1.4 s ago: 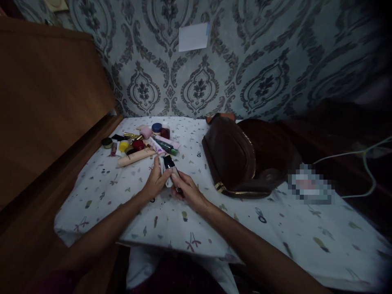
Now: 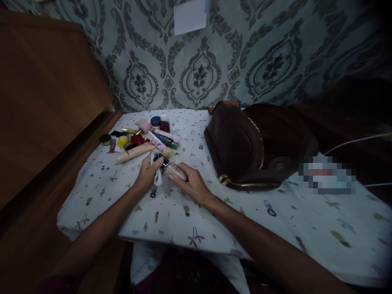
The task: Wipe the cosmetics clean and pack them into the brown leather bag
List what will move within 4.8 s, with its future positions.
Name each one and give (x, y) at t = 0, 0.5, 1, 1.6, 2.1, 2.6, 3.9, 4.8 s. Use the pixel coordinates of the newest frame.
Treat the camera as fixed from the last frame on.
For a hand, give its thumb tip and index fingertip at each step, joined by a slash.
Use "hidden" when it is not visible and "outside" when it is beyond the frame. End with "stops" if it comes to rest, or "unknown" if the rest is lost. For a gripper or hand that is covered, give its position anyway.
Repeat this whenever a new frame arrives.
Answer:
foundation bottle with black cap: (173, 168) (173, 168) (173, 170) (173, 164) (176, 169) (166, 176) (171, 166) (173, 165)
white wipe: (157, 171) (158, 172) (158, 174) (155, 164) (166, 174) (153, 178) (166, 171) (167, 179)
left hand: (163, 157)/(161, 161) (166, 160)/(163, 163) (168, 162)/(165, 166) (143, 147)/(155, 145) (170, 162)/(173, 146) (151, 152)/(159, 163) (175, 165)/(163, 147) (171, 165)/(169, 149)
right hand: (169, 174)/(175, 177) (170, 175)/(175, 177) (169, 177)/(173, 177) (175, 162)/(171, 173) (175, 160)/(171, 176) (167, 172)/(165, 187) (176, 180)/(172, 164) (173, 177)/(172, 162)

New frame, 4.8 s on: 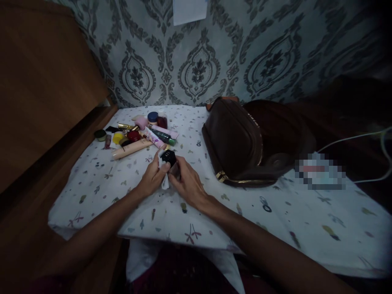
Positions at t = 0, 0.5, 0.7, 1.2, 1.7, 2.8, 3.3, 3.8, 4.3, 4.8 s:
foundation bottle with black cap: (170, 162) (174, 164) (172, 165) (173, 167) (169, 168) (170, 167) (170, 162) (176, 157) (184, 152) (184, 156)
white wipe: (164, 176) (164, 167) (161, 168) (162, 170) (155, 169) (161, 167) (164, 166) (166, 165) (169, 165) (171, 170)
left hand: (168, 161)/(167, 145) (167, 157)/(163, 142) (168, 158)/(166, 152) (168, 160)/(168, 150) (154, 148)/(158, 148) (160, 150)/(169, 155) (163, 153)/(167, 162) (165, 162)/(173, 154) (168, 169)/(176, 175) (172, 167)/(177, 170)
right hand: (171, 173)/(169, 158) (171, 172)/(171, 156) (169, 173)/(168, 155) (169, 174)/(168, 156) (168, 177)/(165, 158) (165, 169)/(169, 167) (172, 163)/(170, 163) (176, 158)/(174, 157) (183, 153)/(182, 151) (181, 157)/(182, 152)

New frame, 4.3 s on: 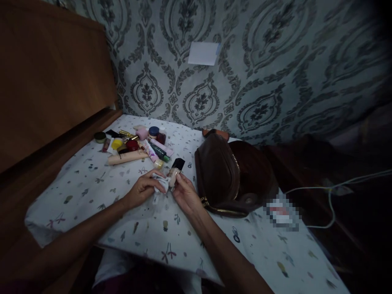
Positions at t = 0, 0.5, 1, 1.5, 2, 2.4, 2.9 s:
foundation bottle with black cap: (176, 173) (175, 177) (170, 182) (174, 181) (173, 182) (171, 183) (168, 187)
white wipe: (161, 183) (161, 188) (160, 185) (162, 189) (161, 188) (165, 186) (150, 196)
left hand: (160, 187)/(165, 193) (163, 186)/(167, 188) (161, 179)/(168, 173) (161, 185)/(168, 188) (157, 186)/(166, 189) (160, 186)/(173, 182) (146, 196)/(158, 199)
right hand: (175, 175)/(175, 172) (172, 178)/(174, 173) (173, 176)/(169, 177) (174, 176)/(175, 178) (175, 175)/(177, 169) (176, 173)/(177, 175) (173, 175)/(175, 173)

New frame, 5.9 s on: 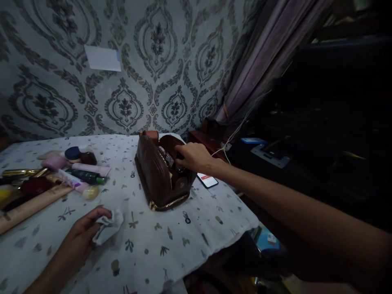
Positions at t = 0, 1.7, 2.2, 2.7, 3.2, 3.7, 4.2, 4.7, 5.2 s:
foundation bottle with black cap: (168, 158) hidden hidden (166, 145) (151, 134) stops
right hand: (177, 158)/(178, 154) (184, 154)/(179, 151) (174, 136)/(173, 136) (173, 133)/(174, 136) (162, 141)/(160, 139) (163, 142)/(160, 141) (161, 147)/(160, 139) (160, 140)/(157, 137) (155, 151)/(156, 145)

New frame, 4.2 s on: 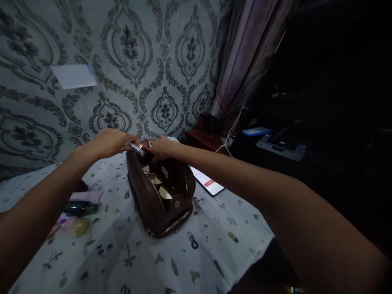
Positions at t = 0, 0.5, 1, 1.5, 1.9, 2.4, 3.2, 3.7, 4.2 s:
foundation bottle with black cap: (137, 148) (136, 149) (135, 149) (135, 148) (140, 149) (156, 162) hidden hidden (145, 143)
left hand: (130, 146)/(135, 143) (129, 146)/(136, 143) (128, 147)/(131, 143) (128, 147)/(132, 143) (132, 147)/(139, 143) (150, 161)/(156, 158) (147, 151)/(154, 148) (153, 157)/(154, 153) (144, 145)/(147, 142)
right hand: (152, 159)/(150, 150) (150, 152)/(146, 149) (146, 165)/(147, 157) (151, 158)/(145, 154) (156, 157)/(150, 156) (162, 173)/(155, 157) (171, 177)/(175, 171) (170, 169)/(168, 171) (164, 171)/(156, 166)

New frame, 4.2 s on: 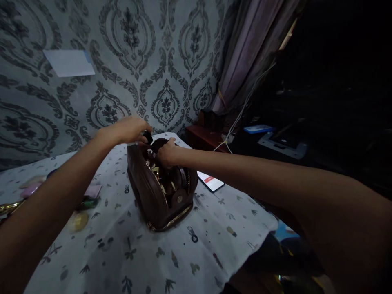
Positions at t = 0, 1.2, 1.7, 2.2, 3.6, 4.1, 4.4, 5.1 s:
foundation bottle with black cap: (146, 137) hidden hidden (147, 148) hidden hidden hidden (154, 158)
left hand: (145, 140)/(148, 136) (151, 152)/(151, 146) (153, 157)/(156, 154) (141, 145)/(148, 142) (143, 146)/(143, 148) (142, 145)/(143, 146) (141, 145)/(142, 146) (147, 155)/(148, 150)
right hand: (164, 166)/(156, 161) (160, 148)/(159, 148) (167, 155)/(163, 154) (167, 170)/(158, 164) (160, 155)/(156, 154) (151, 172)/(146, 165) (150, 171)/(143, 162) (167, 169)/(162, 165)

